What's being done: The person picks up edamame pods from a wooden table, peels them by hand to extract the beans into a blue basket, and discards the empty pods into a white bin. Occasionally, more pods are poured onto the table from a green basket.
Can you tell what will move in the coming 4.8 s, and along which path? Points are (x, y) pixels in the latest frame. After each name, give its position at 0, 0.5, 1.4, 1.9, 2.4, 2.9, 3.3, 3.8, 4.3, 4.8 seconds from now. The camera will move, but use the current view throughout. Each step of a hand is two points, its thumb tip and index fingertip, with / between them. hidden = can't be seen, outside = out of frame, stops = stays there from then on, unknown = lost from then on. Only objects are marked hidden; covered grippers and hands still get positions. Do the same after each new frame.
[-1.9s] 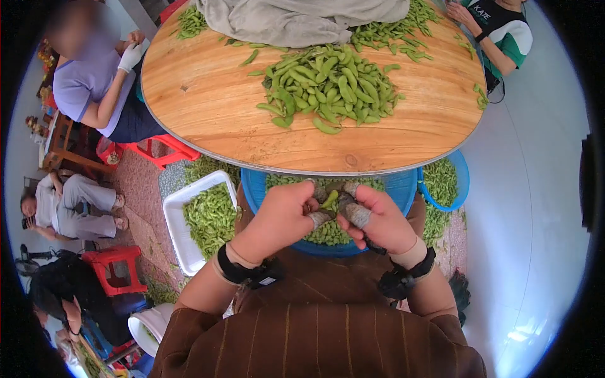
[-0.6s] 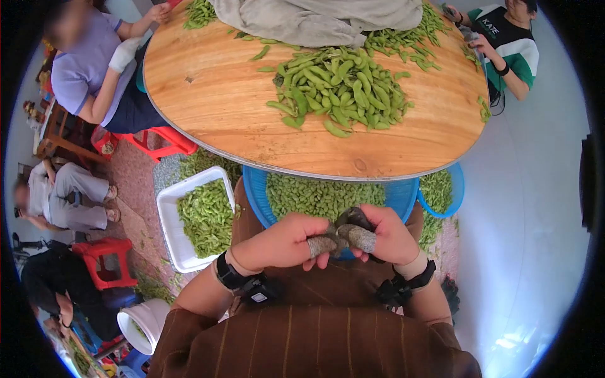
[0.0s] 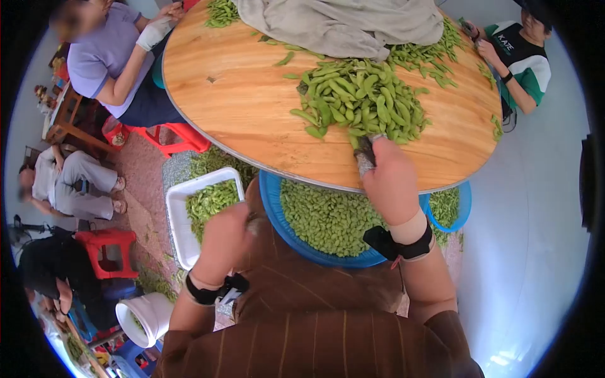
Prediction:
green edamame pod: hidden (350, 174) (364, 209) (360, 216) (363, 224) (349, 233) (333, 238) hidden hidden hidden
green edamame pod: (343, 154) (343, 154) (343, 154) (343, 154) (343, 154) (343, 154) (343, 154) (357, 178) (371, 200) (371, 217)
small black cutting tool: (366, 149) (386, 199) (378, 219) (376, 223) (376, 225) (369, 229) (360, 234) (362, 167) (393, 219) (389, 228)
left hand: (247, 218)/(243, 216) (353, 194)/(363, 189) (342, 230)/(342, 217) (347, 231)/(344, 222) (340, 242)/(353, 243) (333, 237)/(336, 239) (317, 250)/(316, 248) (280, 206)/(279, 190) (353, 219)/(362, 209) (360, 240)/(360, 235)
right hand: (369, 162)/(371, 145) (370, 210)/(369, 194) (375, 230)/(366, 220) (374, 233)/(367, 230) (369, 233)/(374, 218) (363, 235)/(370, 226) (358, 241)/(361, 232) (358, 175)/(362, 163) (386, 232)/(381, 215) (388, 237)/(375, 223)

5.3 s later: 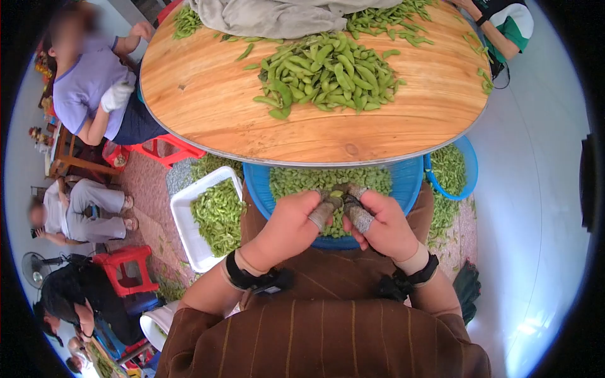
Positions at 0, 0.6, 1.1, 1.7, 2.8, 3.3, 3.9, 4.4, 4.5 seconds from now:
green edamame pod: (337, 195) (331, 203) (329, 234) hidden hidden hidden hidden hidden hidden
small black cutting tool: (353, 202) (360, 198) (354, 216) (294, 119) (359, 207) (354, 201) (275, 83) (320, 197) (331, 226)
left hand: (329, 211)/(325, 209) (316, 221)/(320, 228) (312, 252)/(317, 254) (239, 203)/(236, 196) (329, 213)/(334, 217) (284, 195)/(291, 202) (255, 209)/(247, 206) (307, 184)/(326, 189) (302, 176)/(319, 175)
right hand: (351, 213)/(341, 207) (359, 210)/(361, 195) (339, 233)/(343, 223) (289, 133)/(295, 118) (355, 220)/(342, 208) (345, 205)/(346, 193) (279, 95)/(279, 79) (330, 222)/(314, 203) (327, 223)/(317, 201)

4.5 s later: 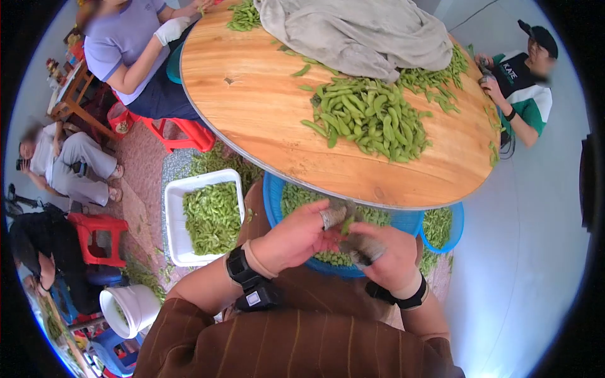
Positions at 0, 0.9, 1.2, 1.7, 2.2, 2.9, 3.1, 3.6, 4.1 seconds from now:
green edamame pod: (347, 224) (368, 236) (358, 229) (361, 243) (352, 242) hidden hidden hidden hidden
green edamame pod: hidden hidden hidden hidden hidden hidden hidden (370, 200) (374, 221)
small black cutting tool: (359, 255) (381, 243) (372, 236) (379, 243) (365, 242) (388, 157) (396, 157) (396, 213) (389, 234)
left hand: (341, 206)/(352, 209) (351, 246)/(358, 244) (339, 239)/(339, 229) (348, 249)/(351, 254) (330, 246)/(343, 243) (247, 217)/(253, 199) (294, 216)/(304, 195) (368, 208)/(376, 201) (354, 228)/(366, 221)
right hand: (354, 252)/(354, 232) (381, 248)/(369, 237) (369, 249)/(358, 232) (368, 249)/(366, 240) (361, 251)/(368, 242) (380, 163)/(387, 154) (385, 161)/(391, 150) (378, 220)/(379, 208) (383, 242)/(377, 227)

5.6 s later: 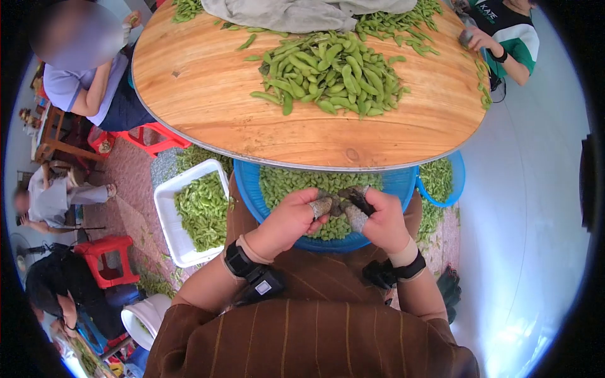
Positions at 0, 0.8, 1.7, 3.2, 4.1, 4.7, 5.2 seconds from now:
green edamame pod: hidden (327, 123) (326, 183) hidden hidden hidden hidden
green edamame pod: hidden hidden hidden hidden hidden (368, 170) (370, 189)
small black cutting tool: (361, 202) (352, 134) (350, 197) (369, 111) (452, 215) (392, 190) (387, 199)
left hand: (328, 202)/(330, 210) (270, 198)/(276, 188) (310, 198)/(320, 187) (210, 219)/(204, 211) (334, 102)/(329, 98) (350, 178)/(359, 170) (354, 196)/(358, 181)
right hand: (349, 211)/(349, 197) (336, 138)/(344, 123) (344, 217)/(331, 192) (369, 122)/(370, 104) (444, 219)/(449, 206) (382, 205)/(382, 186) (380, 214)/(371, 204)

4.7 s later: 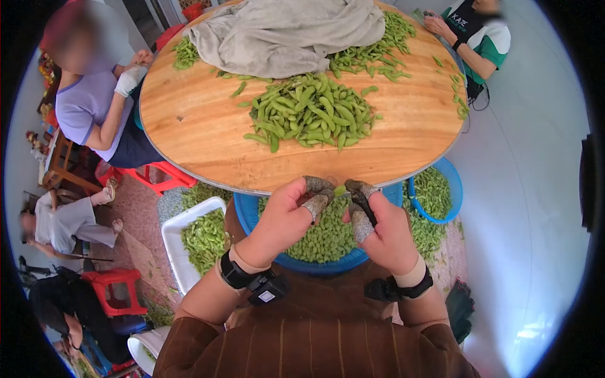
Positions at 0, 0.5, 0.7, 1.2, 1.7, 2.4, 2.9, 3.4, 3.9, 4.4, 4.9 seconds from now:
green edamame pod: (340, 191) (346, 208) (344, 219) hidden hidden hidden hidden hidden hidden hidden hidden
green edamame pod: hidden hidden hidden hidden hidden (321, 188) (328, 203) (326, 208) hidden hidden hidden
green edamame pod: hidden hidden hidden hidden hidden (348, 148) (348, 148) (348, 148) (342, 188) (335, 228) (327, 202)
small black cutting tool: (364, 205) (362, 214) (357, 223) (353, 138) (347, 150) (357, 204) (348, 210) (351, 223) (355, 150) (364, 220) (350, 215)
left hand: (325, 198)/(333, 192) (333, 215)/(336, 202) (328, 218)/(343, 213) (217, 245)/(214, 231) (292, 230)/(292, 218) (308, 203)/(320, 198) (311, 219)/(315, 211) (314, 213)/(314, 228) (219, 237)/(209, 230) (327, 211)/(335, 231) (316, 216)/(327, 211)
right hand: (356, 219)/(354, 203) (357, 228)/(349, 220) (359, 224)/(343, 219) (350, 148)/(356, 132) (349, 162)/(354, 151) (348, 219)/(348, 203) (343, 222)/(335, 211) (354, 235)/(354, 224) (353, 161)/(359, 150) (345, 230)/(345, 215) (345, 231)/(336, 211)

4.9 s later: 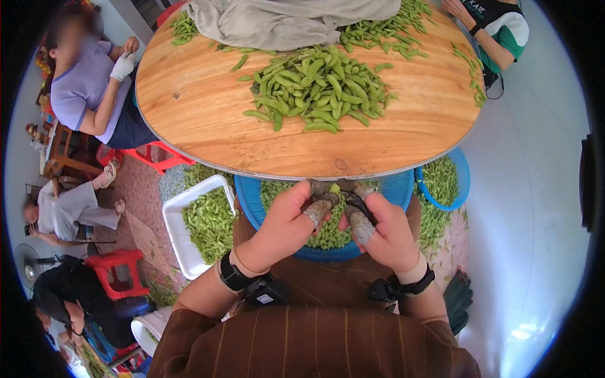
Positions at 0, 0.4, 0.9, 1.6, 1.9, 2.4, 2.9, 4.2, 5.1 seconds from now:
green edamame pod: (335, 189) (335, 195) (335, 203) (335, 214) (339, 224) hidden hidden hidden hidden
green edamame pod: (321, 127) (321, 127) (321, 127) (321, 127) (321, 127) (321, 127) (317, 132) (338, 185) (336, 206)
small black cutting tool: (359, 205) (354, 205) (355, 205) (359, 209) (354, 206) (360, 202) (348, 130) (359, 198) (350, 219)
left hand: (323, 204)/(335, 198) (320, 209)/(323, 201) (317, 199)/(327, 221) (318, 222)/(318, 222) (324, 242)/(338, 241) (275, 226)/(276, 229) (264, 209)/(261, 202) (317, 211)/(328, 201) (324, 223)/(328, 225)
right hand: (353, 222)/(344, 200) (348, 222)/(339, 210) (346, 212)/(340, 202) (344, 217)/(349, 214) (342, 216)/(342, 222) (345, 214)/(355, 202) (342, 137)/(348, 128) (351, 214)/(346, 202) (351, 226)/(341, 223)

